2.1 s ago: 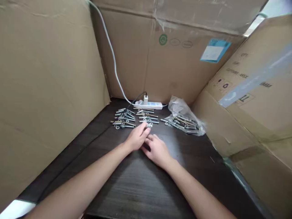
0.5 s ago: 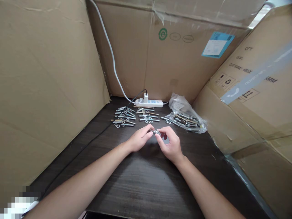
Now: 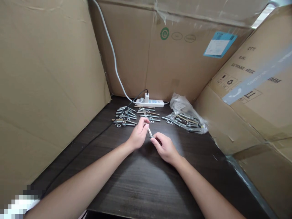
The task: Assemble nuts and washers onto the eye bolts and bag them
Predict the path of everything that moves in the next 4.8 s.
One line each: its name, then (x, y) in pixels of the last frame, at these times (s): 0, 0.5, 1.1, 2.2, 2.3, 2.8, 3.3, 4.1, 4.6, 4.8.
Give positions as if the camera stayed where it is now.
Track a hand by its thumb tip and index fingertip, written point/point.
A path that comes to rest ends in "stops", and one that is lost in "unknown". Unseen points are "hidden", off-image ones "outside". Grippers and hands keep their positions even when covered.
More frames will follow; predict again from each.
silver bolt with sleeve and washers: (150, 132) (150, 133) (149, 133) (154, 134) (155, 136) hidden hidden hidden hidden hidden
left hand: (148, 124)/(149, 125) (150, 125)/(147, 125) (149, 124)/(146, 127) (154, 129)/(152, 133) (156, 132)/(154, 135) (159, 136)/(157, 144) (158, 137)/(157, 142) (159, 136)/(160, 143) (159, 137)/(160, 138) (160, 138)/(161, 140)
right hand: (152, 139)/(154, 143) (153, 140)/(152, 143) (152, 142)/(152, 143) (157, 137)/(158, 138) (158, 136)/(158, 136) (160, 136)/(157, 138) (157, 141)/(152, 133) (156, 140)/(153, 134) stops

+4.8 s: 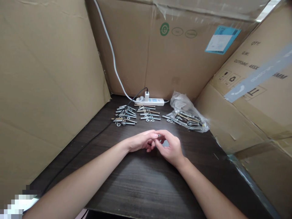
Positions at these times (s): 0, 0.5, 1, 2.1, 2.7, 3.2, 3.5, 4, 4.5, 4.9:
left hand: (160, 137)/(161, 139) (159, 140)/(157, 133) (156, 137)/(154, 131) (158, 139)/(156, 136) (156, 136)/(154, 133) (155, 135)/(153, 134) (157, 136)/(153, 135) stops

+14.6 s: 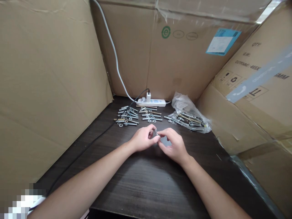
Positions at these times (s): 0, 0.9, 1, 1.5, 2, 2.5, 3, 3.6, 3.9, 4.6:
silver bolt with sleeve and washers: (156, 132) (156, 132) (156, 131) (157, 128) (159, 128) (194, 119) (191, 121) stops
small silver nut: hidden (158, 134) (158, 134) (163, 131) (166, 129) (199, 119) hidden hidden hidden hidden
left hand: (158, 138)/(156, 134) (158, 138)/(155, 133) (158, 138)/(156, 132) (151, 123)/(150, 128) (154, 127)/(153, 131) (154, 133)/(155, 133) (154, 134)/(156, 134) (146, 128)/(149, 129) (141, 123)/(141, 120) (144, 120)/(144, 115)
right hand: (159, 140)/(157, 136) (160, 139)/(158, 135) (160, 139)/(159, 136) (161, 135)/(163, 132) (166, 131)/(166, 131) (197, 120)/(199, 119) (195, 127)/(195, 125) (176, 128)/(174, 127) (161, 122)/(159, 120) (157, 122)/(155, 122)

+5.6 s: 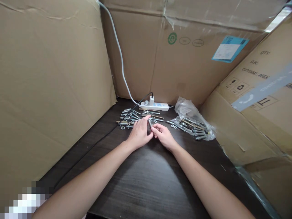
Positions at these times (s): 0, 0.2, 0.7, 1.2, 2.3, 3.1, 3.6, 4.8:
long silver bolt: (150, 123) (150, 123) (149, 123) (154, 130) (156, 132) (149, 124) (154, 129) (158, 132)
small silver washer: hidden hidden (158, 126) (156, 122) (157, 125) (149, 119) (154, 123) (157, 127)
left hand: (152, 131)/(151, 116) (151, 130)/(149, 115) (149, 130)/(149, 115) (153, 137)/(157, 122) (154, 140)/(159, 124) (150, 131)/(149, 117) (153, 136)/(155, 121) (157, 141)/(158, 125)
right hand: (151, 128)/(152, 130) (152, 128)/(151, 130) (160, 128)/(158, 126) (159, 124)/(157, 124) (159, 125)/(155, 125) (158, 127)/(154, 124) (158, 127)/(156, 128) (158, 124)/(158, 126)

